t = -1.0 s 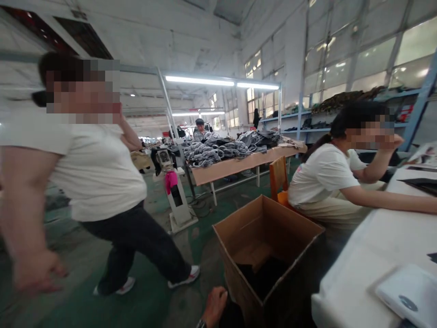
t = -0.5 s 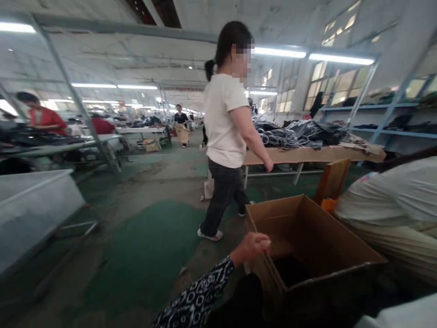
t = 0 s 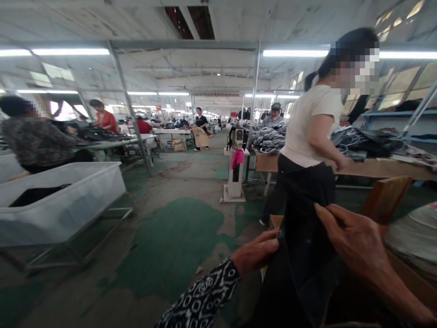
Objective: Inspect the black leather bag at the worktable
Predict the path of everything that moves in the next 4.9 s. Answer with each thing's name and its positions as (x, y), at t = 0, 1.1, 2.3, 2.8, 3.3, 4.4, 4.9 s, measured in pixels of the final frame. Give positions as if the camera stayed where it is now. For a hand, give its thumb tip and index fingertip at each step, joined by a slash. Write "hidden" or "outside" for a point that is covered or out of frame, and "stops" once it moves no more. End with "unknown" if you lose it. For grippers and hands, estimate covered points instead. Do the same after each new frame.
black leather bag with gold zipper: (304, 246) (255, 248) (334, 275) (402, 295) outside hidden hidden
left hand: (279, 242)/(287, 234) (239, 243)/(244, 232) (289, 253)/(296, 252) (346, 256)/(343, 253) (356, 254)/(356, 258) outside unknown
right hand: (319, 207)/(333, 231) (269, 239)/(278, 223) (380, 282)/(371, 252) outside outside unknown

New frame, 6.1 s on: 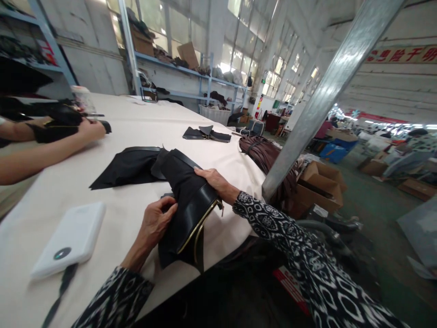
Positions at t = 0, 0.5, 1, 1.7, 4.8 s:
black leather bag with gold zipper: (188, 202) (185, 186) (191, 182) (186, 182) (172, 189)
left hand: (180, 203)/(178, 206) (155, 194)/(153, 199) unknown
right hand: (195, 167)/(198, 179) (203, 166)/(206, 168) (184, 189)/(185, 184) (165, 181)/(163, 179) (171, 175)/(174, 174)

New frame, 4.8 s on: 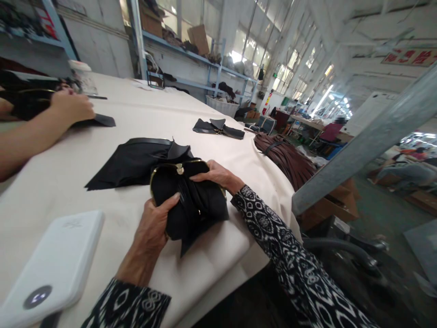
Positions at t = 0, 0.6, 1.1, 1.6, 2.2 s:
black leather bag with gold zipper: (189, 200) (187, 201) (192, 208) (184, 207) (186, 198)
left hand: (184, 197)/(181, 192) (172, 192)/(167, 190) (177, 186)/(176, 189) (166, 191)/(156, 196) (176, 192)/(167, 183)

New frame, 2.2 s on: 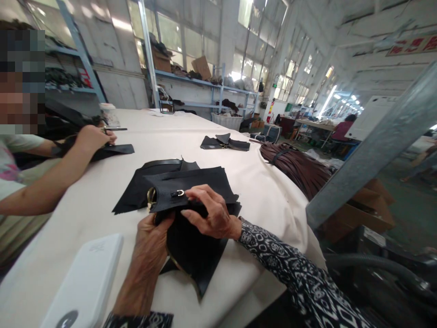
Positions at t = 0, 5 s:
black leather bag with gold zipper: (195, 219) (217, 213)
right hand: (186, 212)/(186, 194) (241, 240)/(237, 227)

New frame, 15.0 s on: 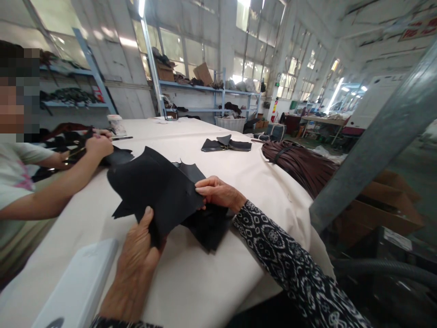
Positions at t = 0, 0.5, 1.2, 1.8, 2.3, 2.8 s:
black leather bag with gold zipper: (167, 196) (170, 196) (170, 194) (179, 197) (194, 195) (185, 197)
left hand: (154, 208)/(154, 208) (160, 207)/(162, 208) (169, 208)/(160, 204) (177, 212)/(172, 212) (185, 218)/(181, 230) unknown
right hand: (200, 191)/(197, 199) (189, 190)/(191, 200) (188, 187)/(190, 197) (183, 197)/(180, 183) (175, 210)/(183, 209) (187, 194)/(190, 199)

